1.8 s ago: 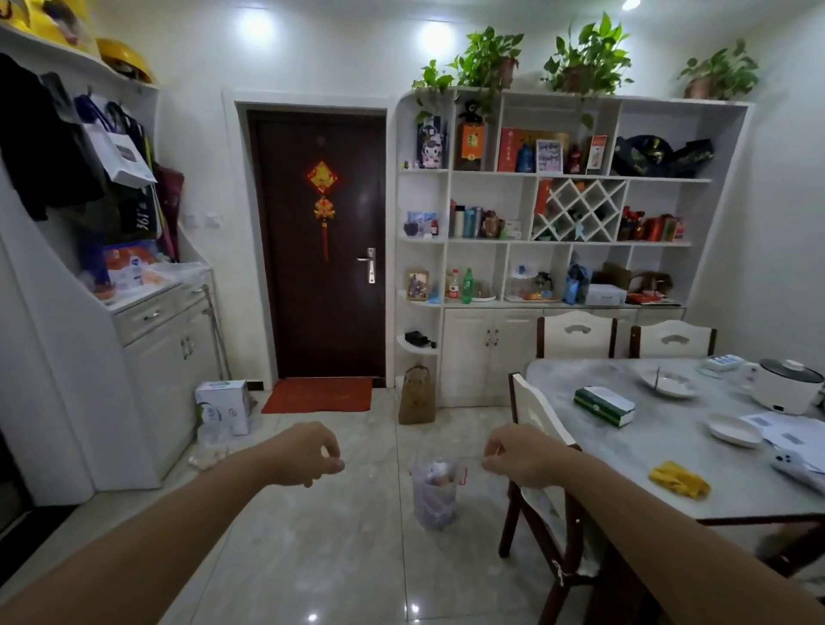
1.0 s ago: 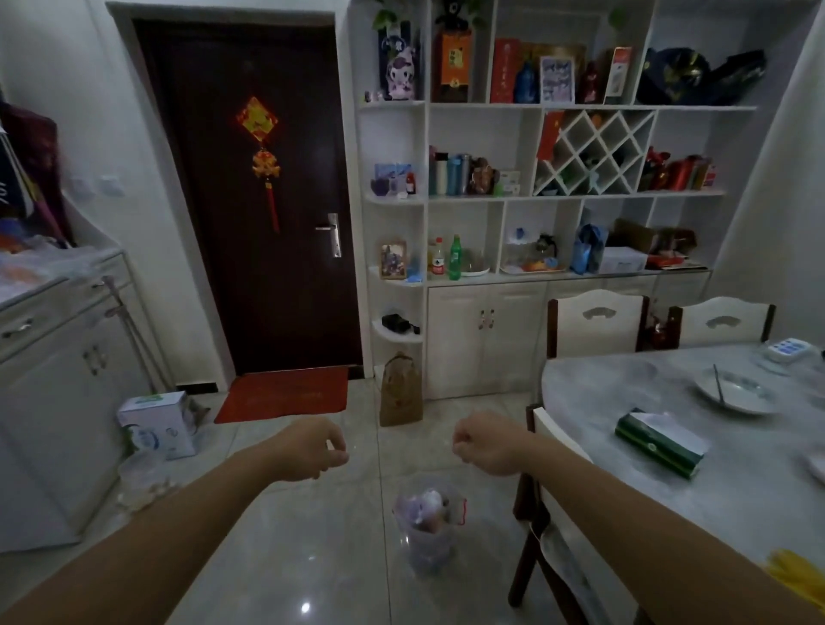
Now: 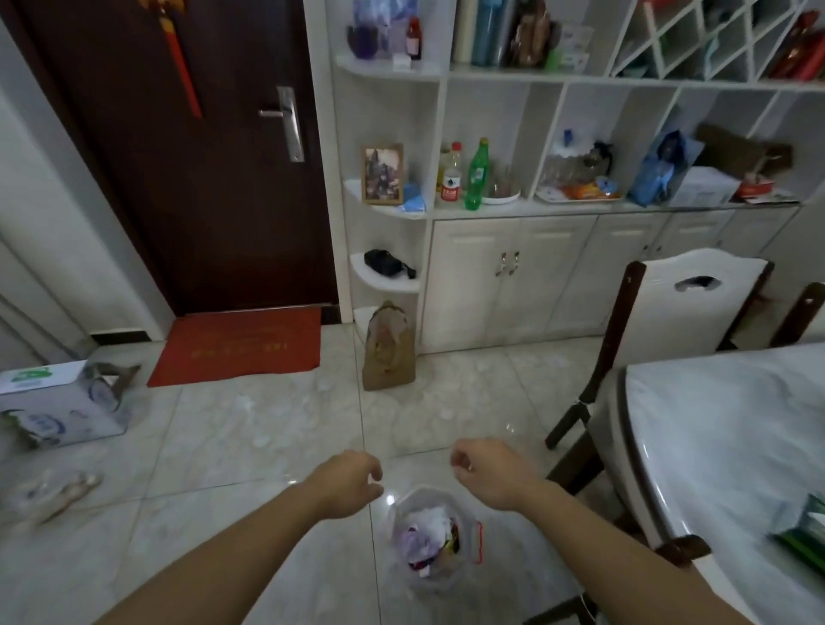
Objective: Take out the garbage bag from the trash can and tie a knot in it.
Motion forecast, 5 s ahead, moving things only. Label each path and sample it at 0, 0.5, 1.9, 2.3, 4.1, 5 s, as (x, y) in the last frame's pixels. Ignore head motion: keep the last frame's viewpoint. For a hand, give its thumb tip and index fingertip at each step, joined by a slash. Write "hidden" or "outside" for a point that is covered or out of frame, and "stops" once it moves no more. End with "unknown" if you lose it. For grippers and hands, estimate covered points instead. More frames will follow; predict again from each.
left hand: (384, 484)/(379, 473) (405, 518)/(402, 508) (415, 538)/(415, 541) (413, 540)/(410, 543) (398, 527)/(397, 529) (408, 506)/(417, 508)
right hand: (459, 463)/(455, 462) (462, 494)/(454, 491) (449, 563)/(447, 506) (446, 548)/(445, 527) (466, 509)/(462, 502) (418, 535)/(418, 507)

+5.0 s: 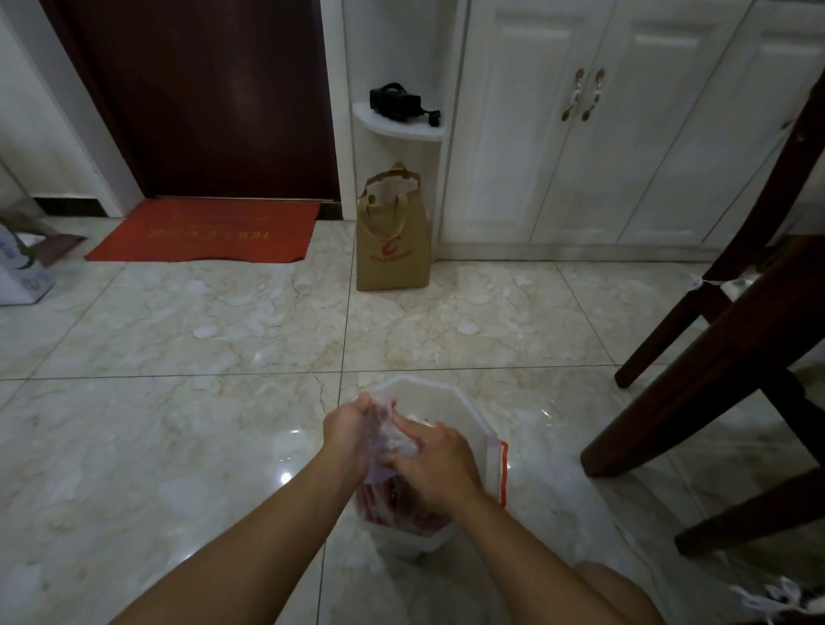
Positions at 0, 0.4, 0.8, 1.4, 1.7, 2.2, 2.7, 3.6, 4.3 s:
filled translucent garbage bag: (393, 477) (396, 475) (402, 473) (416, 477) (422, 489) stops
left hand: (372, 398)/(391, 406) (377, 403)/(391, 406) (376, 399)/(385, 406) (405, 386)/(415, 406) (450, 429)/(458, 422) (427, 411)/(433, 417) (402, 407)/(438, 411) (432, 428)/(430, 427) (424, 433)/(445, 410)
right hand: (381, 447)/(390, 397) (408, 446)/(396, 435) (407, 448)/(390, 440) (438, 405)/(429, 415) (466, 381)/(430, 412) (424, 437)/(416, 438) (437, 434)/(425, 439) (426, 438)/(416, 442) (438, 423)/(428, 425)

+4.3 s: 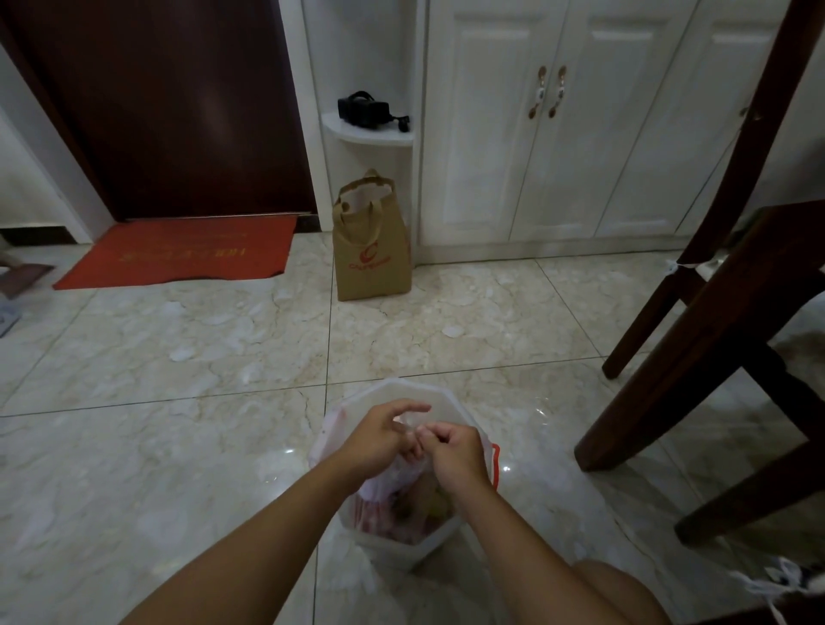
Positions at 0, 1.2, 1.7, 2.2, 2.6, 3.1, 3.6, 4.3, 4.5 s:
left hand: (408, 440)/(428, 414) (416, 441)/(423, 440) (412, 438)/(408, 440) (423, 437)/(410, 441) (413, 431)/(418, 425) (424, 435)/(418, 434) (412, 425)/(417, 419) (391, 438)/(384, 414) (383, 440)/(384, 420)
right hand: (422, 429)/(411, 431) (418, 436)/(418, 433) (413, 458)/(400, 451) (427, 421)/(417, 431) (419, 424)/(408, 431) (414, 429)/(405, 429) (418, 435)/(416, 426) (435, 442)/(424, 445) (438, 453)/(422, 455)

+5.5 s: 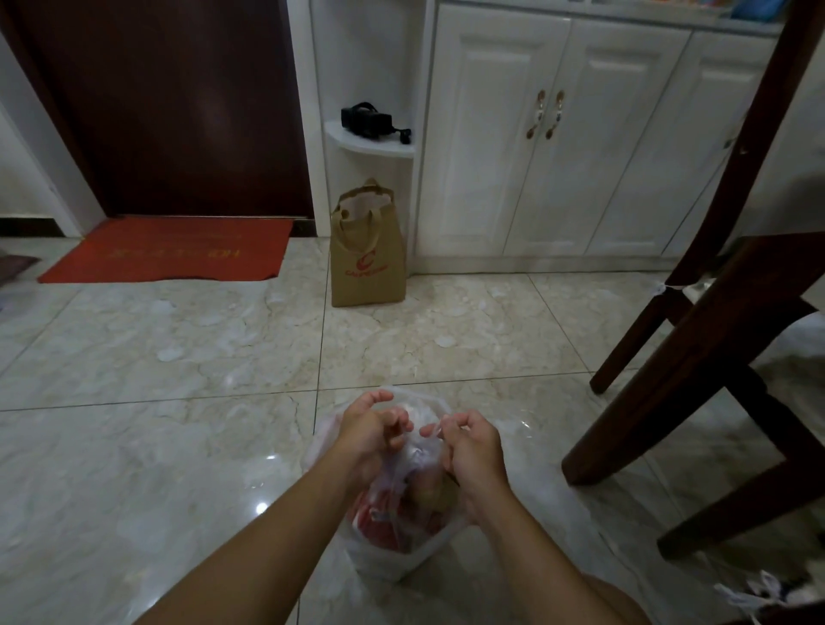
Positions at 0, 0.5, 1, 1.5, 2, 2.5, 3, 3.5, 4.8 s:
filled translucent garbage bag: (407, 487) (405, 483) (397, 480) (401, 475) (393, 457) (373, 296) outside outside outside
left hand: (392, 424)/(394, 398) (380, 434)/(390, 416) (341, 438)/(349, 416) (375, 395)/(384, 380) (362, 318)/(357, 303) outside unknown
right hand: (447, 422)/(444, 429) (457, 437)/(455, 435) (469, 447)/(458, 442) (434, 400)/(433, 404) (405, 320)/(399, 321) outside unknown

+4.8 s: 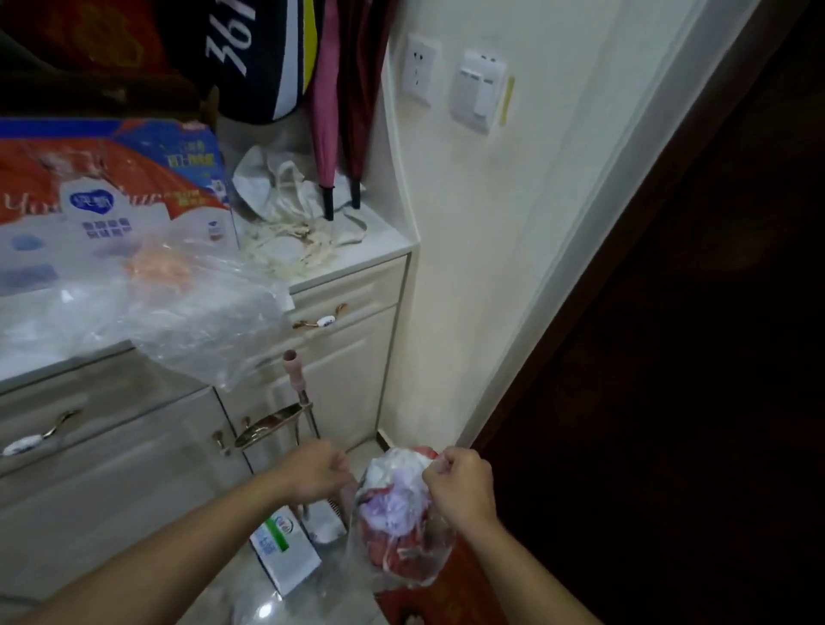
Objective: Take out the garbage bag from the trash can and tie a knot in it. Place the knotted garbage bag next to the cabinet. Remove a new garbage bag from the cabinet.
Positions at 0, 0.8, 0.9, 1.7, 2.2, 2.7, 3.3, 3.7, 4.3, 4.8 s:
filled translucent garbage bag: (401, 515) (379, 467) (376, 468) (370, 464) (370, 464) (370, 464) hidden hidden hidden hidden
left hand: (341, 479)/(330, 492) (360, 457)/(358, 458) (360, 459)/(357, 455) unknown
right hand: (439, 468)/(437, 483) (400, 423)/(399, 425) (395, 424)/(398, 425) (401, 400)/(403, 409) (385, 428)/(392, 433) outside unknown

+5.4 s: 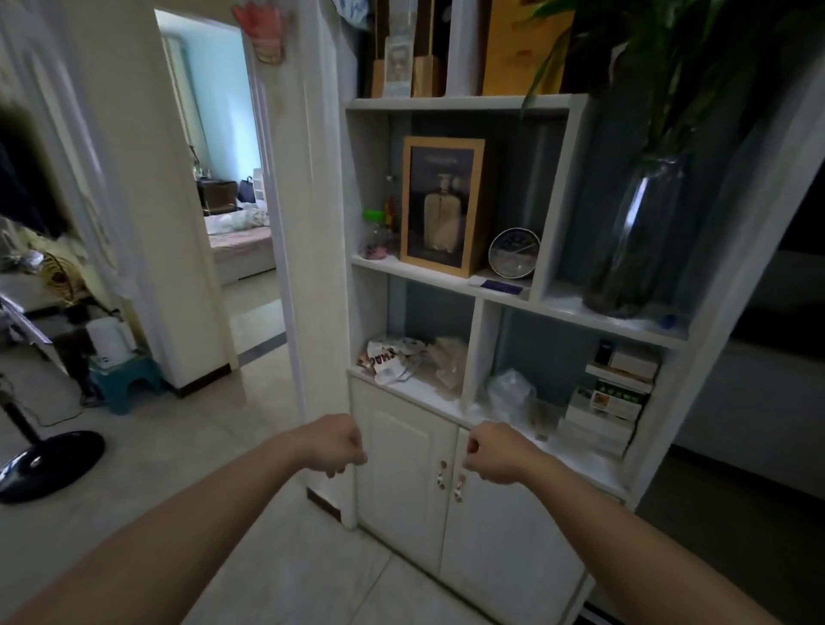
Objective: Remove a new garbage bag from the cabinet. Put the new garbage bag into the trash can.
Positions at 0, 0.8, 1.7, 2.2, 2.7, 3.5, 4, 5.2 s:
empty clear plastic bag: (446, 362) (436, 348) (440, 362) (433, 387) (455, 482) outside outside hidden
left hand: (366, 453)/(353, 460) (399, 347)/(394, 349) (414, 333)/(416, 336) (415, 345)/(437, 320) (451, 389)/(448, 402) (520, 566)/(512, 536) outside unknown
right hand: (467, 462)/(474, 470) (425, 351)/(427, 337) (438, 335)/(443, 330) (451, 350)/(451, 344) (478, 451)/(522, 470) outside outside unknown

